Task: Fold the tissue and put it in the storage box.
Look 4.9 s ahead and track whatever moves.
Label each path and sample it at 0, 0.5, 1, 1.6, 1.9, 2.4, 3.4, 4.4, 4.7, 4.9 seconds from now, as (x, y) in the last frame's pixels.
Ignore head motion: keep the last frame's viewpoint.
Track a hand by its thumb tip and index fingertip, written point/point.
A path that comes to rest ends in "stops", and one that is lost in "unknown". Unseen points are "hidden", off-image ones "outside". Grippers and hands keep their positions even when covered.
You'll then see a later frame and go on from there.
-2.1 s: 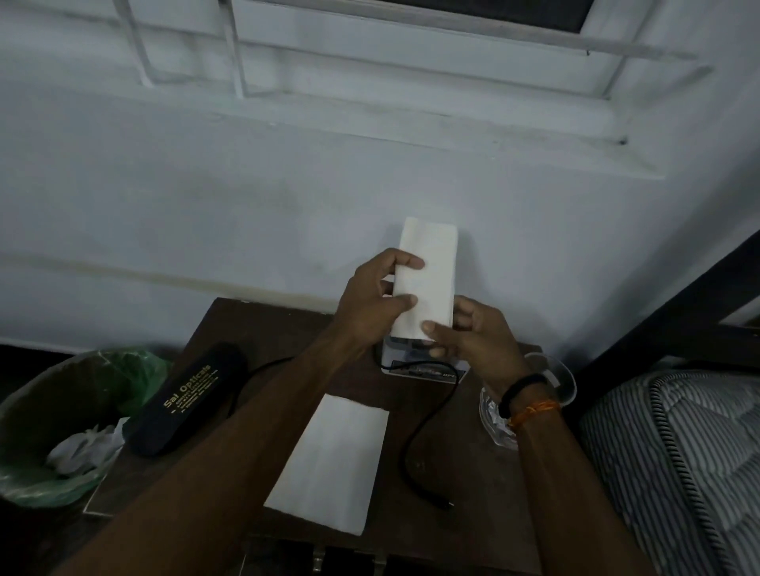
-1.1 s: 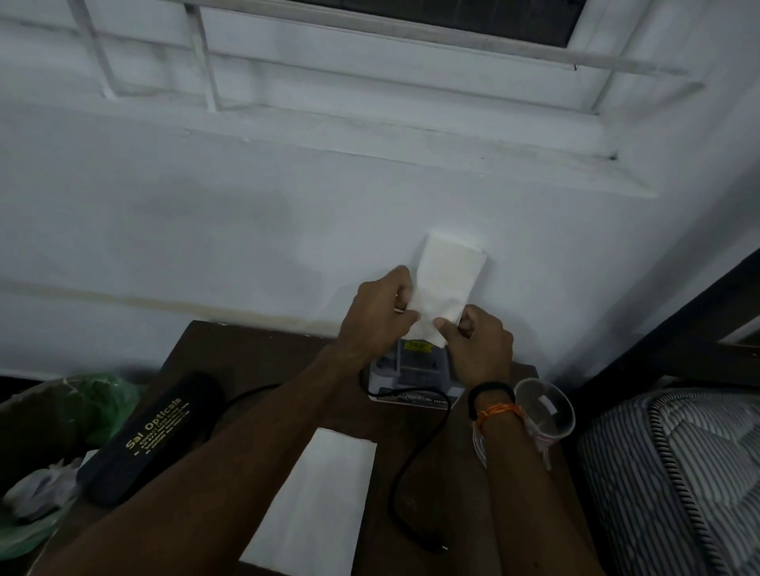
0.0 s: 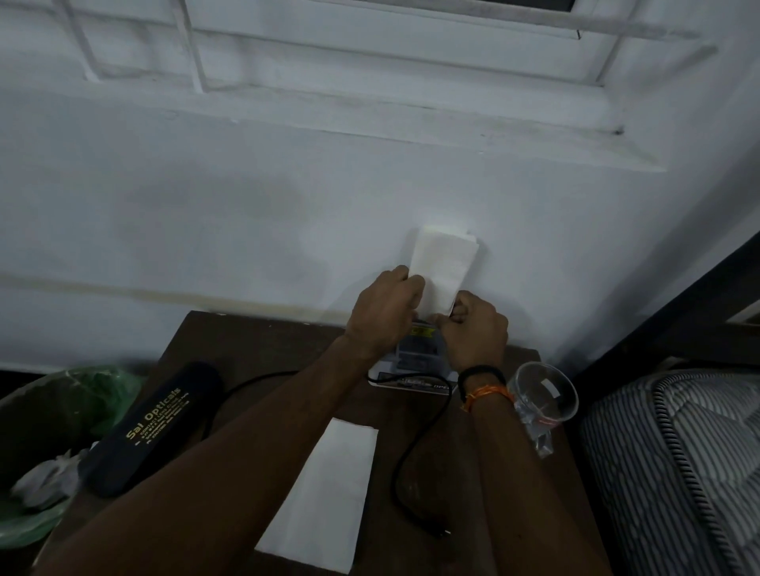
white tissue stack: (441, 277) (436, 276) (432, 285) (431, 289) (432, 291) (429, 294) (430, 301) stops
white tissue stack: (323, 494) (323, 494) (323, 494) (323, 494) (323, 494) (323, 494) (314, 485) (303, 456) (338, 425) (337, 425)
left hand: (405, 311)/(407, 305) (398, 317)/(411, 318) (412, 299)/(396, 280) (413, 309)/(401, 277) (422, 296)/(407, 267) (420, 310)/(406, 278) (300, 452)/(290, 420) (296, 424)/(288, 396) (307, 402)/(315, 387) (316, 412)/(326, 386)
right hand: (435, 315)/(444, 312) (438, 306)/(445, 296) (437, 314)/(451, 329) (437, 306)/(440, 297) (445, 293)/(449, 285) (438, 298)/(444, 296) (340, 448)/(357, 402) (324, 447)/(341, 418) (356, 416)/(356, 393) (339, 429)/(349, 392)

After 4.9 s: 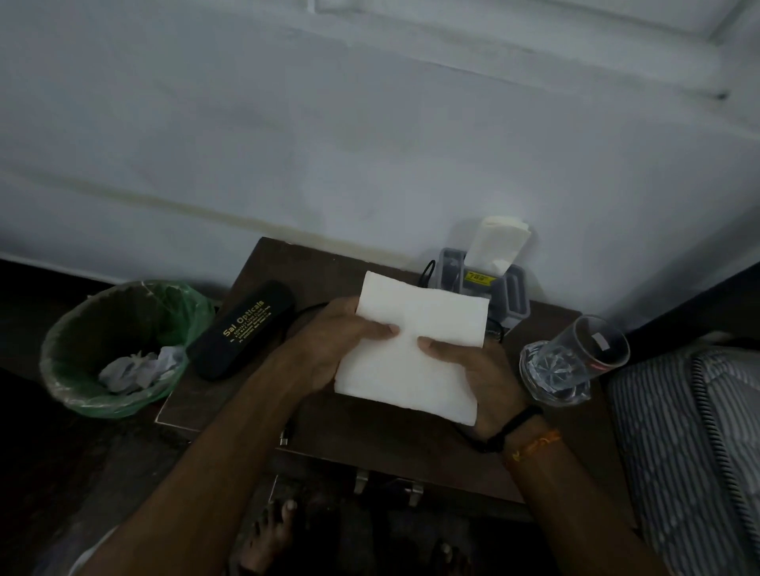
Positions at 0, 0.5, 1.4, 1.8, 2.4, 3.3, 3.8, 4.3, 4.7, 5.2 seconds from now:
white tissue stack: (411, 346) (424, 339) (422, 344) (418, 329) (418, 319) (428, 365) (412, 323) (431, 345) (425, 331) (440, 310)
left hand: (396, 331)/(401, 312) (399, 341)/(407, 306) (383, 321)/(395, 325) (372, 309)/(395, 309) (357, 322)/(375, 305) (414, 389)/(427, 364) (408, 349)/(404, 318) (419, 389)/(424, 350) (415, 376)/(418, 335) (423, 315)/(416, 310)
right hand: (419, 346)/(420, 320) (431, 348)/(432, 312) (447, 326)/(434, 329) (447, 334)/(439, 330) (466, 320)/(476, 326) (471, 334)/(468, 328) (481, 289)/(444, 303) (479, 292)/(459, 290) (424, 339)/(427, 315) (440, 326)/(437, 305)

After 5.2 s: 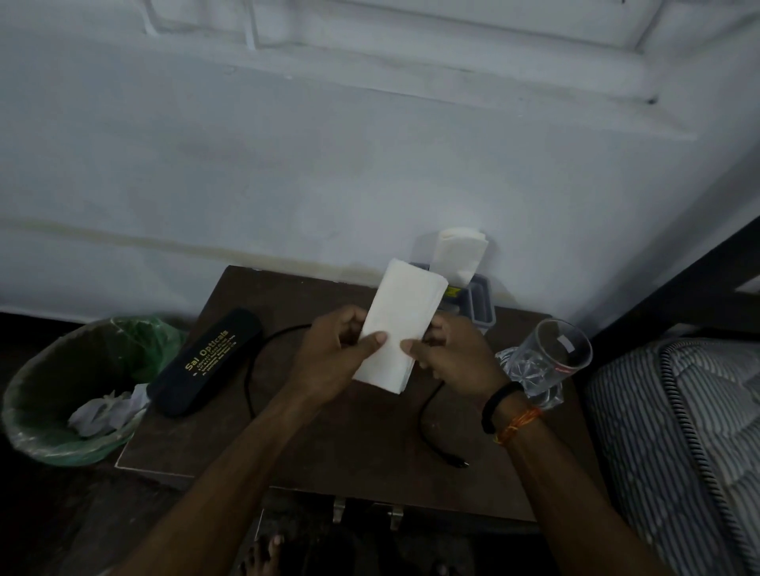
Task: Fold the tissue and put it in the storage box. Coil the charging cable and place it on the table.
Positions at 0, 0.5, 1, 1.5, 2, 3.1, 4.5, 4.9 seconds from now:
white tissue stack: (400, 325) (446, 260) (469, 254) (463, 269) (463, 270) (462, 275) (457, 283) (457, 283)
black charging cable: (285, 331) (285, 331) (285, 331) (285, 331) (285, 331) (285, 331) (388, 313) (372, 333)
left hand: (385, 332)/(378, 327) (429, 284)/(415, 278) (453, 273)/(445, 253) (450, 284)/(438, 260) (449, 287)/(438, 267) (443, 288)/(432, 274) (276, 399)/(236, 377) (296, 376)/(270, 394)
right hand: (404, 341)/(401, 321) (449, 291)/(457, 299) (468, 285)/(472, 289) (462, 298)/(467, 290) (466, 304)/(481, 269) (465, 276)/(476, 268) (411, 355)/(397, 353) (396, 406)/(383, 403)

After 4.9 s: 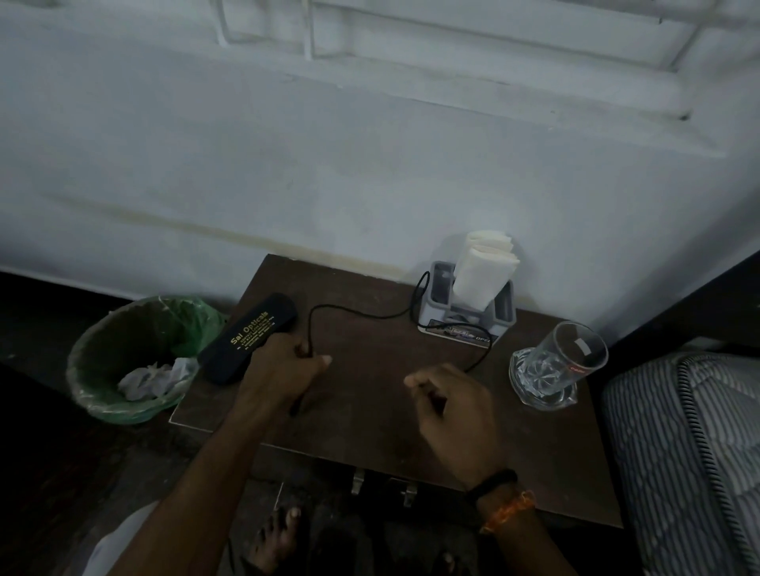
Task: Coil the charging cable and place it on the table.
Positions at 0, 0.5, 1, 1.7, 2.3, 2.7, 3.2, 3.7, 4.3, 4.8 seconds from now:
black charging cable: (412, 309) (412, 304) (395, 297) (405, 339) (438, 329) (439, 330) (449, 343) (389, 327) (423, 356) (387, 331)
left hand: (327, 356)/(304, 369) (413, 361)/(429, 354) (404, 315)/(422, 288) (403, 307)/(415, 300) (423, 331)/(432, 344) (415, 362)/(443, 351) (451, 366)/(483, 366) (393, 305)/(408, 302) (433, 337)/(452, 365) (393, 293)/(411, 313)
right hand: (417, 389)/(405, 384) (395, 324)/(415, 275) (398, 330)/(387, 335) (404, 340)/(410, 358) (448, 312)/(447, 325) (454, 305)/(451, 318) (458, 296)/(450, 317) (404, 352)/(405, 385) (454, 300)/(450, 316) (411, 355)/(410, 386)

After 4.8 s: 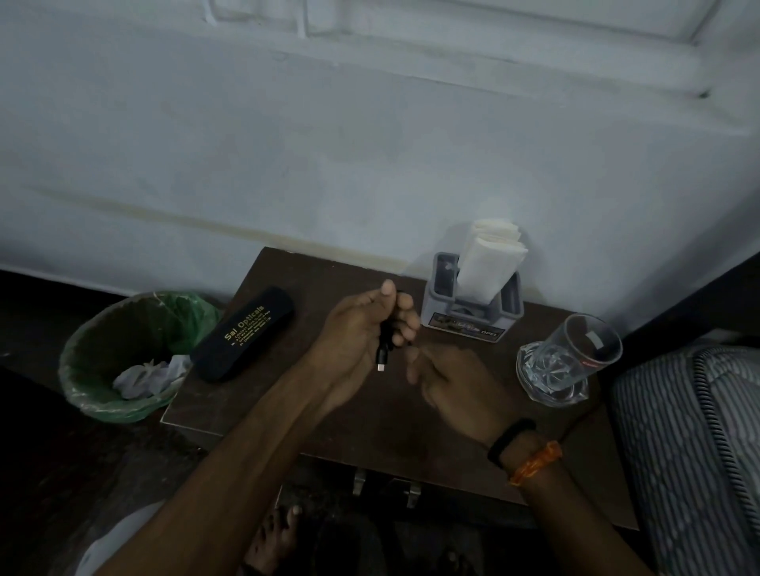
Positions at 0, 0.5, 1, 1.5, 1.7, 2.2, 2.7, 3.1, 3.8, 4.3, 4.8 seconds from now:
black charging cable: (388, 325) (404, 340) (409, 334) (393, 313) (410, 338) (410, 340) (401, 324) (416, 354) (416, 372) (424, 356) (438, 337)
left hand: (394, 285)/(414, 306) (417, 318)/(434, 345) (419, 300)/(429, 327) (408, 312)/(414, 330) (424, 314)/(440, 338) (426, 314)/(434, 334) (415, 316)/(424, 328) (429, 328)/(432, 357) (428, 351)/(445, 372) (426, 330)/(432, 351) (428, 327)/(435, 332)
right hand: (414, 351)/(413, 383) (422, 315)/(427, 343) (434, 317)/(430, 335) (404, 343)/(410, 369) (439, 310)/(434, 335) (431, 349)/(425, 355) (397, 374)/(396, 373) (428, 358)/(429, 366) (441, 353)/(444, 355) (445, 330)/(443, 337) (463, 312)/(456, 322)

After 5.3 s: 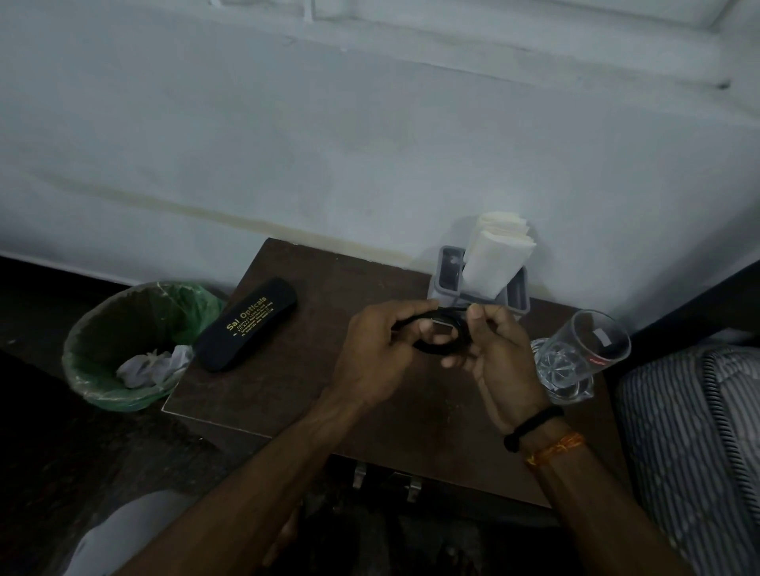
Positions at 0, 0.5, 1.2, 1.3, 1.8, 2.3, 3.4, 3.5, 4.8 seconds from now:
black charging cable: (438, 331) (443, 339) (442, 336) (442, 336) (447, 340) (454, 329) (441, 318) (439, 323) (434, 324)
left hand: (424, 317)/(432, 293) (430, 320)/(439, 298) (428, 320)/(437, 302) (428, 323)/(438, 305) (434, 332)/(443, 322) (438, 326)/(452, 301) (425, 318)/(437, 290) (425, 320)/(437, 294) (422, 316)/(436, 303)
right hand: (474, 306)/(459, 312) (466, 336)/(448, 324) (468, 311)/(451, 310) (446, 332)/(442, 319) (444, 343)/(450, 323) (454, 328)/(467, 308) (432, 341)/(439, 314) (432, 335)/(438, 315) (486, 319)/(479, 298)

